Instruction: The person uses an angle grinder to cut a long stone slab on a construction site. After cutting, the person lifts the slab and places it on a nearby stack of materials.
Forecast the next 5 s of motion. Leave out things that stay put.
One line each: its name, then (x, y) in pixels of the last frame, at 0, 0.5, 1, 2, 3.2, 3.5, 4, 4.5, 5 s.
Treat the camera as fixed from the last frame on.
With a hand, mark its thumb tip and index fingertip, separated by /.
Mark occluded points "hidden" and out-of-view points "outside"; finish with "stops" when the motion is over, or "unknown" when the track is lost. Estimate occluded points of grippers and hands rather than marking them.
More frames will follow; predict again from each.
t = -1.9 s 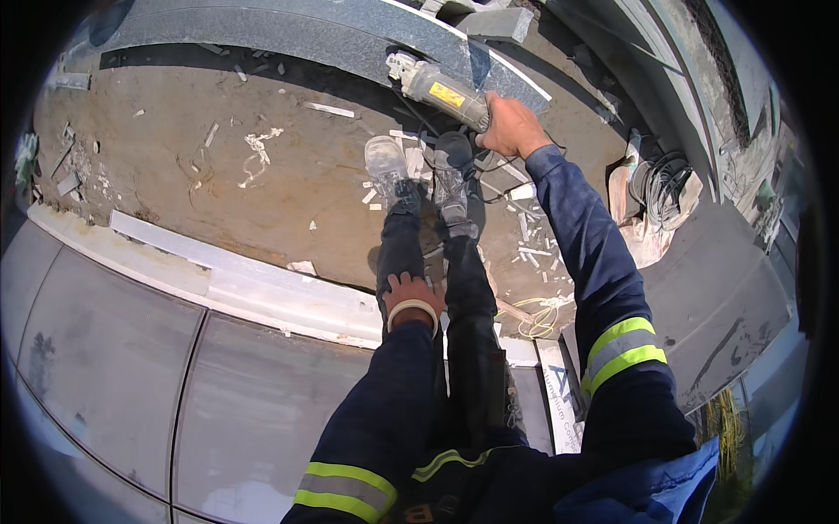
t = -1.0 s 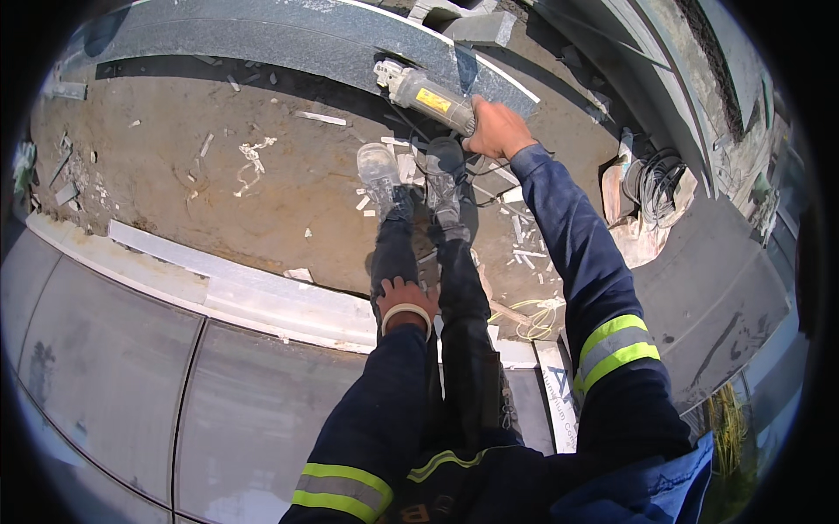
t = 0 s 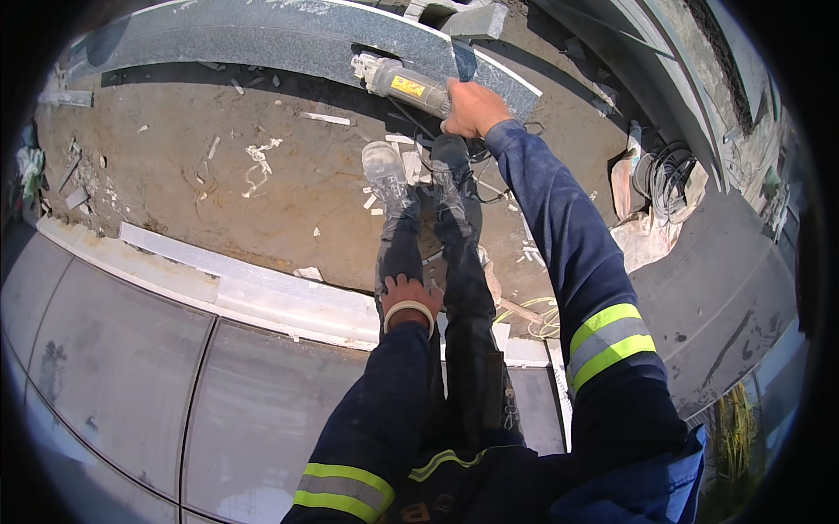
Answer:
gray angle grinder with yellow label: (402, 85) (424, 94) (435, 98) (414, 86) (433, 97) (427, 93) (431, 96) (445, 104) (423, 93)
right hand: (454, 122)/(457, 98) (473, 133)/(478, 108) (482, 140)/(488, 114) (461, 128)/(467, 102) (480, 139)/(485, 112) (473, 134)/(479, 108) (475, 137)/(482, 109) (490, 145)/(496, 119) (472, 130)/(475, 108)

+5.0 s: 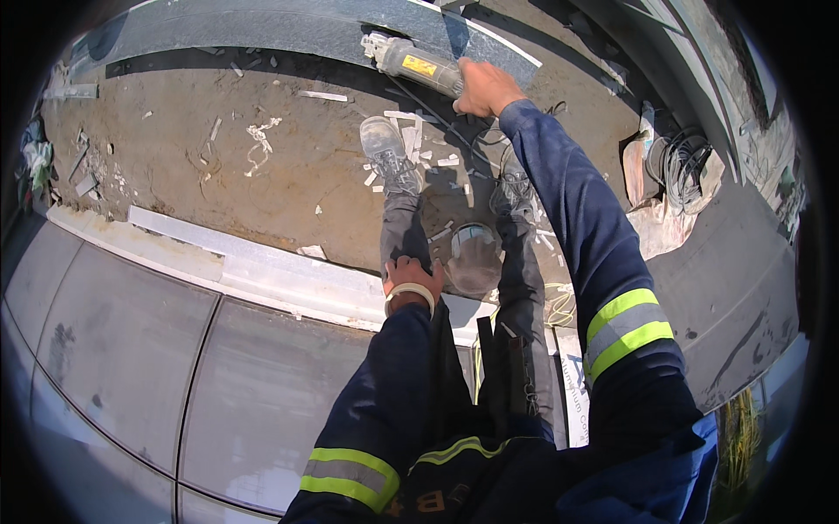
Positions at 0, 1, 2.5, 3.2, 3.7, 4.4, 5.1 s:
gray angle grinder with yellow label: (414, 64) (446, 76) (440, 74) (439, 72) (430, 66) stops
right hand: (466, 101)/(470, 78) (494, 119)/(502, 91) (488, 115)/(492, 88) (486, 114)/(492, 85) (476, 108)/(482, 78) (478, 110)/(485, 80) (480, 111)/(486, 85)

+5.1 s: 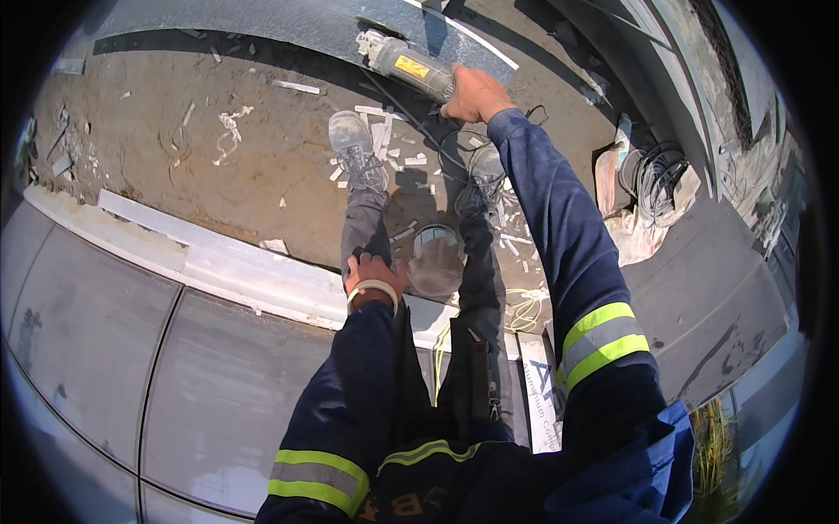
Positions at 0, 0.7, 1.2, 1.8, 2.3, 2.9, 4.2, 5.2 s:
gray angle grinder with yellow label: (406, 64) (406, 67) (411, 73) (413, 75) (432, 82) (437, 83) (427, 76) (445, 85)
left hand: (400, 263)/(376, 267) (394, 264)/(372, 269) (392, 259)/(369, 263) (395, 259)/(371, 262) (400, 263)/(376, 265) (403, 264)/(380, 267) (426, 273)/(403, 271) (463, 285)/(445, 287)
right hand: (450, 109)/(459, 84) (449, 112)/(458, 87) (452, 120)/(460, 94) (453, 120)/(458, 95) (477, 131)/(485, 103) (478, 131)/(487, 102) (469, 119)/(476, 93) (486, 131)/(493, 101)

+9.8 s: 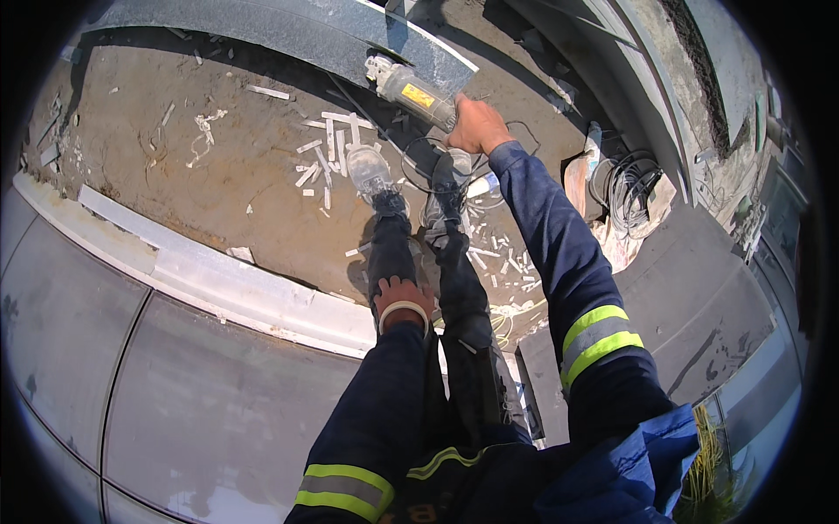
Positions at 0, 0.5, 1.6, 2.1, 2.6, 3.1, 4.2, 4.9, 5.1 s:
gray angle grinder with yellow label: (413, 93) (400, 86) (423, 102) (403, 88) (428, 104) (415, 95) (424, 101) (428, 102) (415, 94)
right hand: (450, 138)/(460, 112) (440, 131)/(450, 105) (464, 146)/(469, 124) (444, 131)/(451, 108) (468, 150)/(475, 126) (457, 138)/(463, 116) (462, 147)/(471, 123) (465, 149)/(476, 123) (454, 139)/(463, 116)

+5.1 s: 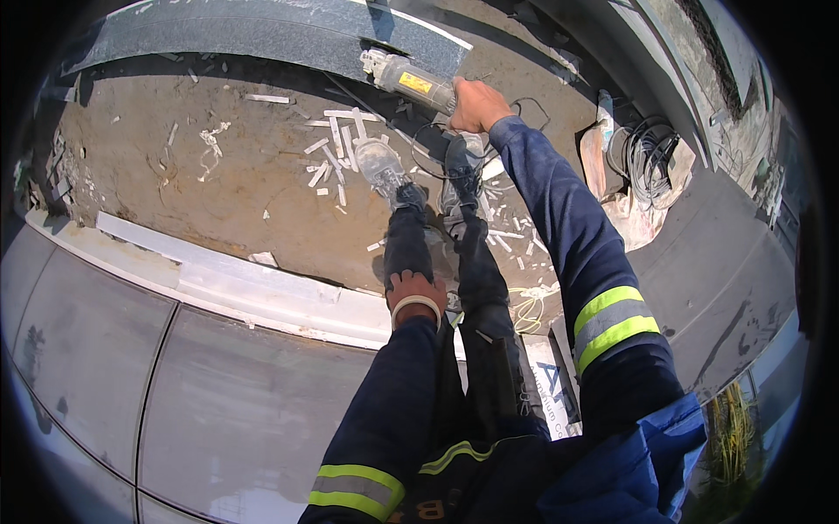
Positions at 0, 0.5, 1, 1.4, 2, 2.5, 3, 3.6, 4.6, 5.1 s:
gray angle grinder with yellow label: (410, 80) (427, 89) (434, 92) (418, 86) (428, 90) (444, 97) (421, 86) (428, 90) (442, 98) (429, 90)
right hand: (457, 121)/(463, 96) (469, 130)/(477, 104) (479, 132)/(484, 108) (463, 126)/(469, 100) (474, 131)/(480, 105) (491, 136)/(494, 112) (470, 124)/(473, 100) (475, 129)/(478, 105) (489, 136)/(491, 113) (476, 129)/(479, 106)

